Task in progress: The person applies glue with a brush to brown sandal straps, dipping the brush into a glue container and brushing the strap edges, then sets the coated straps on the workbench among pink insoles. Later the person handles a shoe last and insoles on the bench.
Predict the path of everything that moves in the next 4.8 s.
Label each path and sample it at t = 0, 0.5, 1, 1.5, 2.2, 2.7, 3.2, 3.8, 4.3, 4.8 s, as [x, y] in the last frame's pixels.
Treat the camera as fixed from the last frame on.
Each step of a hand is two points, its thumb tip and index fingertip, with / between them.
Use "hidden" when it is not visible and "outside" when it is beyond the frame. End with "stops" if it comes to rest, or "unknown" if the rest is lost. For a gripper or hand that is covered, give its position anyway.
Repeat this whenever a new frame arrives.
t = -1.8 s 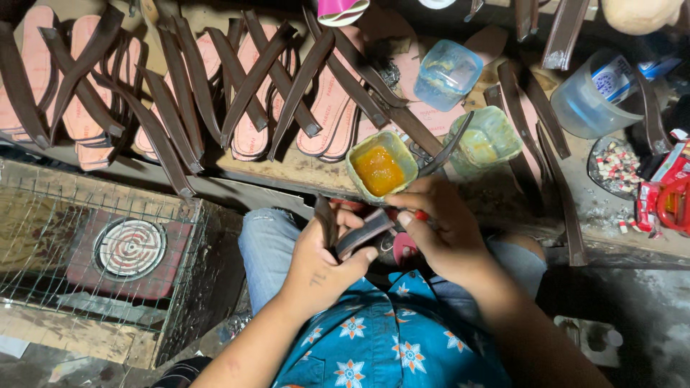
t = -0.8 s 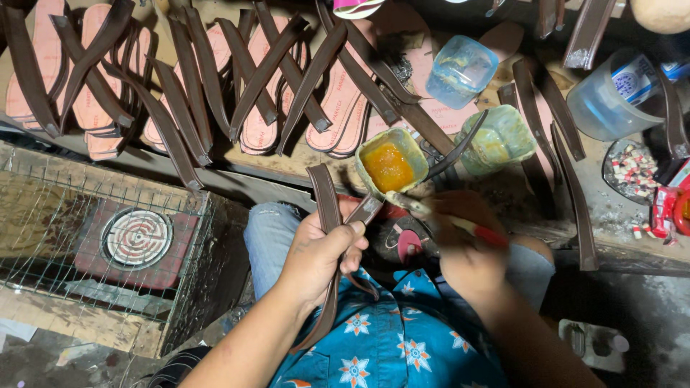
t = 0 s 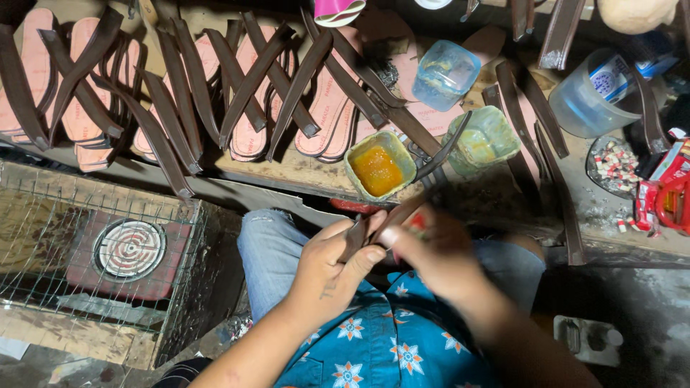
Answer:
red-tipped glue brush: [416, 221] [435, 228] [404, 250] [433, 253] [571, 164] [668, 72] [453, 159] [396, 154] [384, 162] [445, 183]
brown sandal strap: [394, 219] [260, 175] [242, 172] [272, 173] [508, 128] [623, 79] [635, 105] stops
brown sandal strap: [354, 239] [298, 214] [292, 211] [318, 213] [348, 220] [352, 221] [334, 212] [354, 207] [349, 204] [351, 210]
left hand: [381, 254]/[375, 247] [322, 203]/[327, 208] [317, 204]/[321, 212] [344, 221]/[344, 222] [352, 238]/[358, 237] [352, 236]/[359, 235] [357, 215]/[360, 204] [366, 214]/[366, 191] [357, 211]/[359, 184] [346, 214]/[356, 207]
right hand: [388, 236]/[390, 229] [430, 233]/[421, 214] [393, 260]/[392, 253] [412, 250]/[405, 243] [553, 170]/[558, 163] [636, 81]/[677, 77] [450, 166]/[450, 151] [389, 163]/[397, 155] [379, 160]/[384, 159] [440, 182]/[452, 170]

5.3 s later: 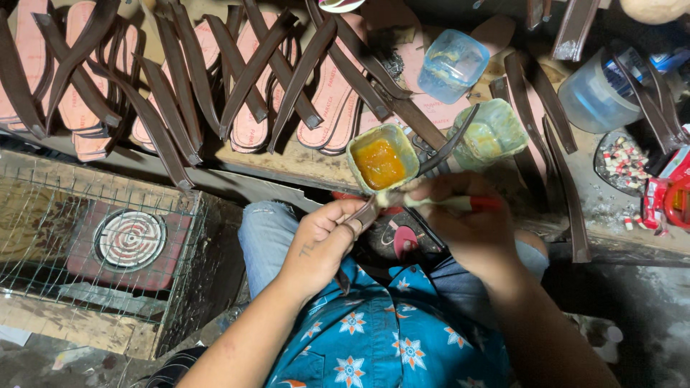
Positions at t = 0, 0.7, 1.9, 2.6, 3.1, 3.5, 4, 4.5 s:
red-tipped glue brush: [440, 202] [431, 201] [423, 237] [451, 253] [487, 285] [674, 189] [688, 106] [668, 226]
brown sandal strap: [358, 221] [362, 222] [265, 232] [282, 238] [351, 238] [626, 140] [604, 107] [592, 101]
left hand: [356, 224]/[371, 210] [355, 232]/[367, 228] [340, 220]/[336, 218] [382, 242]/[370, 215] [457, 297]/[455, 244] [361, 270]/[352, 236] [338, 281]/[328, 258] [346, 276]/[337, 256]
right hand: [428, 210]/[435, 197] [422, 208]/[424, 195] [411, 244]/[415, 232] [442, 251]/[438, 234] [467, 285]/[472, 274] [637, 186]/[641, 190] [651, 104]/[655, 112] outside

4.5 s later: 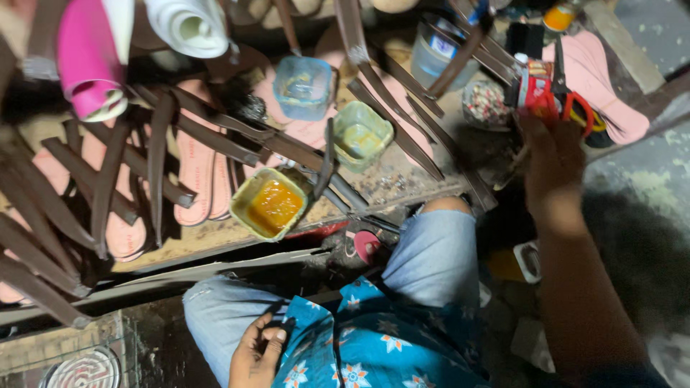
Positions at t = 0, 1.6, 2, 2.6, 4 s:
square container of yellow glue: [270, 204] [270, 204] [270, 204] [270, 204] [580, 274]
right hand: [529, 130]/[527, 131] [570, 141]/[570, 148] [578, 138]/[578, 145] [625, 152]/[619, 155] [618, 285]/[617, 286]

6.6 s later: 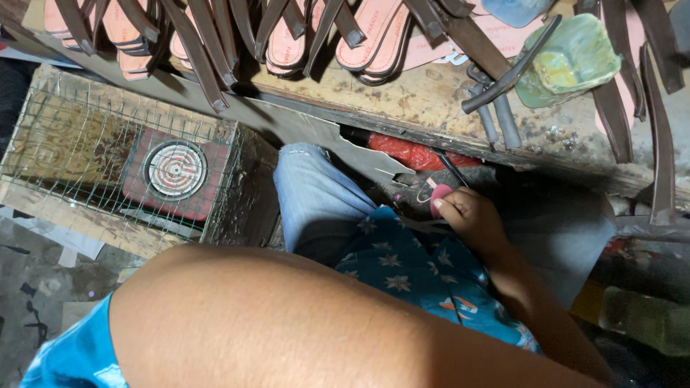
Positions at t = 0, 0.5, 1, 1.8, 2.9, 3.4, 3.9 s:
right hand: [433, 201]/[437, 206] [430, 200]/[434, 204] [434, 194]/[437, 190] [613, 212]/[611, 219] [574, 124]/[570, 133] [637, 172]/[634, 171] [500, 111]/[505, 110]

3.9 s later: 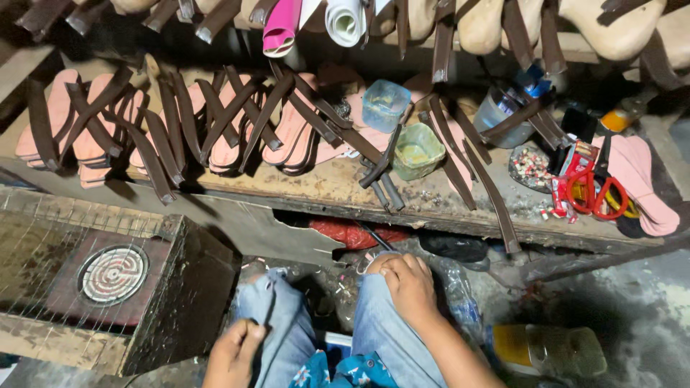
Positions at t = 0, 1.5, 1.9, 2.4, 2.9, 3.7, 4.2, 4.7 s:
brown sandal strap: [623, 9] [623, 9] [623, 9] outside [578, 10] [495, 159] [498, 114] [525, 128]
wooden shoe last: [615, 27] [615, 27] [615, 27] [615, 27] [615, 27] [615, 27] [615, 27] [574, 6]
left hand: [265, 326]/[258, 336] [248, 294]/[228, 279] [239, 279]/[220, 265] [245, 270]/[224, 256] [240, 282]/[221, 270] [240, 284]/[222, 274] [243, 282]/[225, 272] [245, 284]/[228, 270]
right hand: [386, 268]/[390, 267] [379, 240]/[379, 237] [568, 76]/[583, 71] outside [575, 89]/[575, 76] [515, 220]/[510, 212] [507, 140]/[508, 132] [579, 62]/[655, 6]

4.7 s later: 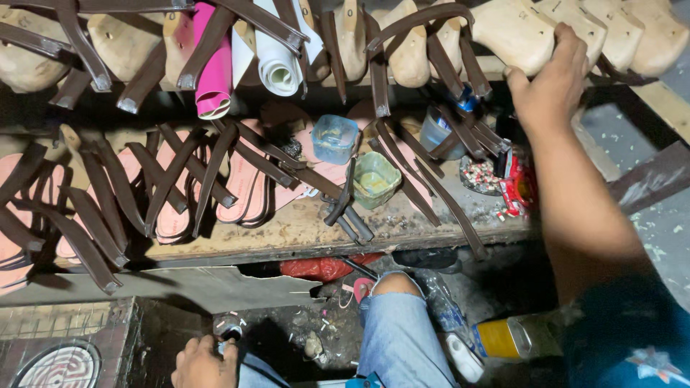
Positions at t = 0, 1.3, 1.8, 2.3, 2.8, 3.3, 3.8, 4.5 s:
wooden shoe last: [513, 32] [436, 239] [359, 383] [362, 381] [363, 355] [356, 347] [341, 344] [335, 345]
pair of brown sandal straps: [270, 155] [270, 155] [270, 155] [270, 155] [270, 155] [270, 155] [275, 139] [305, 141]
left hand: [235, 341]/[212, 331] [369, 343]/[335, 302] [388, 377]/[339, 318] [347, 372]/[343, 317] [345, 379]/[332, 329] [343, 380]/[323, 333] [339, 373]/[318, 343] [333, 374]/[314, 344]
right hand: [510, 71]/[559, 21] [490, 268]/[481, 237] outside/[398, 371] [388, 339]/[375, 304] [393, 306]/[390, 285] [346, 284]/[351, 277] [289, 150]/[305, 120] [309, 142]/[327, 127]

